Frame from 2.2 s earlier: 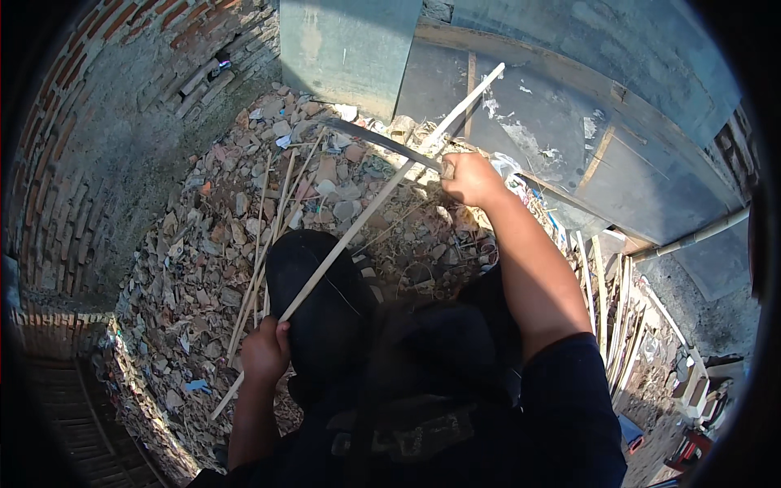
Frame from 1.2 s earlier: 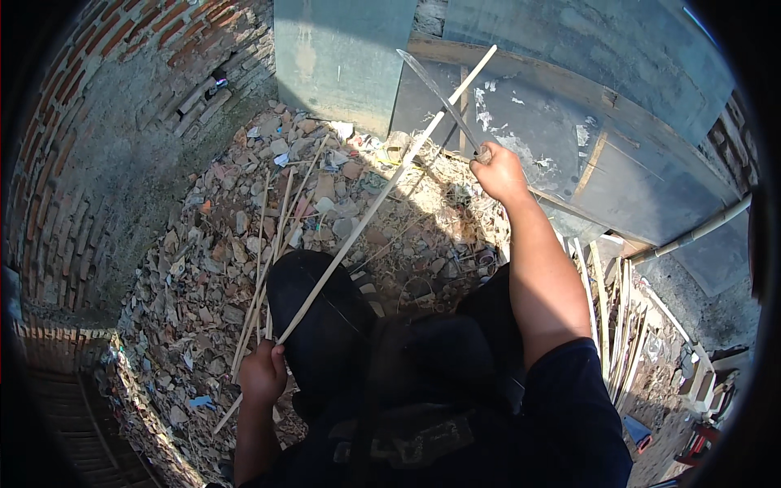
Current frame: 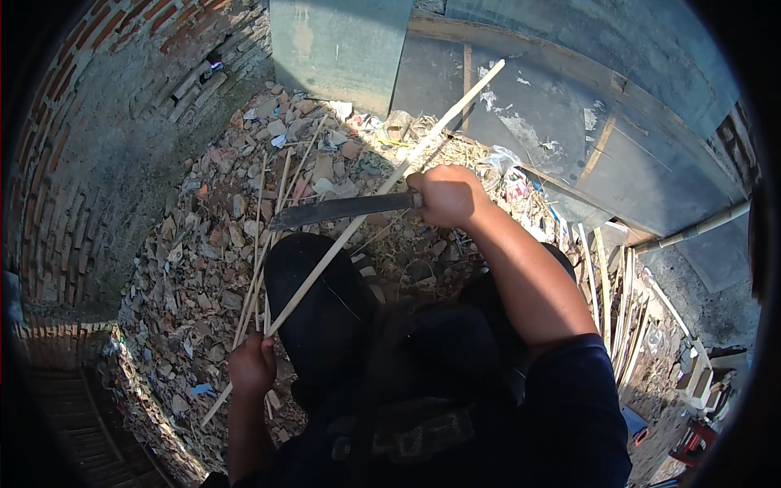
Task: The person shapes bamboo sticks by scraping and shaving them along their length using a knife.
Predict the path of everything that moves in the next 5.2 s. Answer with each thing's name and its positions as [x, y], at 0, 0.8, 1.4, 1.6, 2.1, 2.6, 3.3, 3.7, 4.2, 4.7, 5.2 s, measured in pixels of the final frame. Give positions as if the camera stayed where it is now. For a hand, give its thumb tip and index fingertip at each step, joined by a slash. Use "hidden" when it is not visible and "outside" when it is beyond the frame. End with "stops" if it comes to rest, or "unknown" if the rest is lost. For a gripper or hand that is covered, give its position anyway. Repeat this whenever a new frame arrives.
long dark-bladed knife: [359, 206] [388, 149] [377, 173] [415, 143] [407, 134] [413, 145] [383, 143] [360, 199] [360, 186] [350, 200] [352, 207]
long thin bamboo stick: [350, 229] [352, 230] [341, 226] [335, 242] [334, 242] [334, 253] [319, 211] [333, 223] [346, 222] [346, 239] [350, 236]
left hand: [270, 338]/[262, 344] [271, 332]/[262, 339] [248, 349]/[247, 358] [243, 356]/[243, 363] [243, 362]/[239, 371] [242, 358]/[239, 369] [234, 356]/[235, 365] [279, 351]/[277, 360] [277, 343]/[274, 353] [274, 340]/[267, 351] [278, 341]/[269, 348]
right hand: [431, 202]/[428, 191] [454, 179]/[452, 164] [447, 183]/[444, 169] [470, 174]/[465, 158] [469, 169]/[465, 157] [470, 175]/[467, 162] [453, 173]/[449, 152] [429, 207]/[420, 191] [431, 203]/[422, 189] [419, 211]/[414, 199] [418, 212]/[413, 198]

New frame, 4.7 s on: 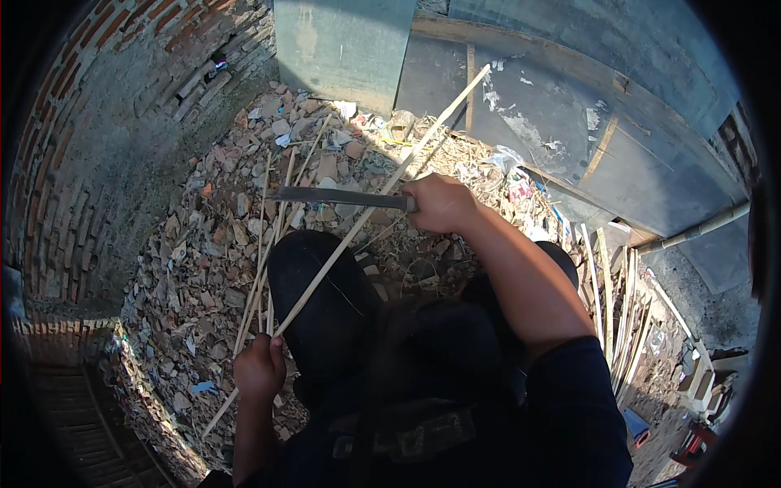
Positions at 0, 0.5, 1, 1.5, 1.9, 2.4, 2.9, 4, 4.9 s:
long dark-bladed knife: [354, 198] [356, 205] [395, 138] [379, 143] [348, 201] [359, 162] [360, 180] [354, 182] [338, 213]
long thin bamboo stick: [349, 237] [353, 234] [352, 233] [343, 211] [337, 215] [339, 205] [335, 213] [332, 226] [348, 238]
left hand: [277, 338]/[270, 348] [281, 338]/[271, 346] [280, 337]/[272, 345] [280, 334]/[276, 344] [282, 338]/[281, 350] [277, 333]/[277, 346] [285, 322]/[273, 327] [292, 328]/[290, 334] [292, 328]/[289, 338]
right hand: [423, 209]/[417, 197] [421, 210]/[417, 196] [442, 185]/[441, 178] [424, 192]/[427, 186] [418, 210]/[418, 193] [427, 192]/[426, 177] [420, 207]/[424, 182] [414, 210]/[419, 195] [406, 226]/[406, 207]

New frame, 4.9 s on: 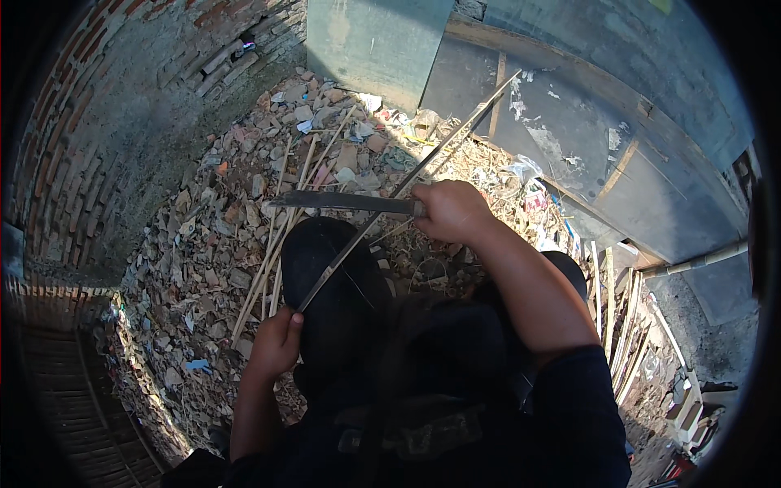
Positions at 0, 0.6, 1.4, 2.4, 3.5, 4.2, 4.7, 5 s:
long dark-bladed knife: [356, 203] [352, 201] [374, 155] [336, 215] [356, 179] [388, 144] [404, 144] [382, 157]
long thin bamboo stick: [364, 228] [361, 223] [358, 222] [355, 209] [354, 204] [356, 204] [358, 213] [347, 207]
left hand: [299, 314]/[294, 324] [298, 309]/[296, 324] [295, 306]/[297, 326] [295, 306]/[297, 323] [298, 310]/[293, 325] [295, 314]/[289, 331] [279, 335]/[277, 347] [279, 332]/[281, 351]
right hand: [423, 222]/[425, 203] [416, 221]/[419, 206] [425, 201]/[428, 188] [404, 222]/[406, 207] [422, 207]/[424, 193] [444, 182]/[449, 165] [457, 183]/[462, 168] [440, 196]/[443, 180]

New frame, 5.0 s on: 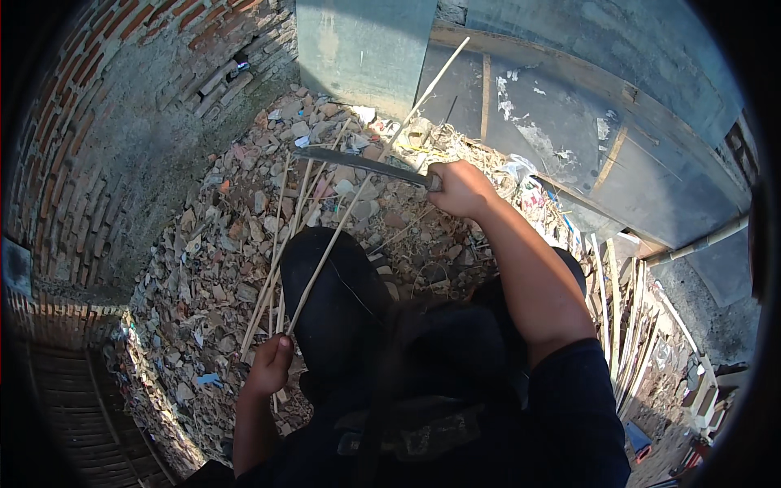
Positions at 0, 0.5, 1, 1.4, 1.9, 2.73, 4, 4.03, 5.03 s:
long dark-bladed knife: [376, 167] [413, 89] [409, 84] [360, 211] [358, 203] [379, 172] [407, 147] [419, 139] [382, 171]
long thin bamboo stick: [345, 217] [364, 220] [386, 203] [370, 202] [360, 224] [364, 242] [362, 235] [363, 235] [354, 237]
left hand: [285, 338]/[287, 357] [287, 345]/[292, 364] [308, 331]/[305, 340] [305, 333]/[306, 345] [306, 332]/[303, 345] [307, 332]/[299, 343] [296, 334]/[292, 347] stops
right hand: [433, 201]/[436, 186] [413, 174]/[410, 167] [414, 178]/[411, 168] [426, 211]/[424, 194] [422, 214]/[422, 203] [442, 199]/[442, 185] [456, 193]/[454, 180] [461, 186]/[460, 173] [439, 201]/[437, 190]

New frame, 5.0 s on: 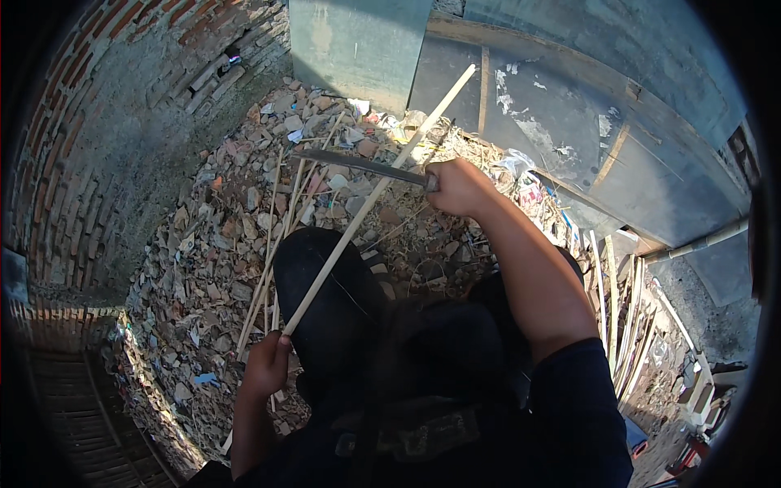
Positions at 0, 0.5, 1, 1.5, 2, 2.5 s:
long dark-bladed knife: [375, 167] [336, 218] [342, 204] [384, 147] [369, 177] [352, 191]
right hand: [434, 198]/[432, 187] [407, 214]/[404, 198] [410, 213]/[409, 200] [423, 190]/[428, 184] [426, 206]/[424, 195] [416, 215]/[420, 205]

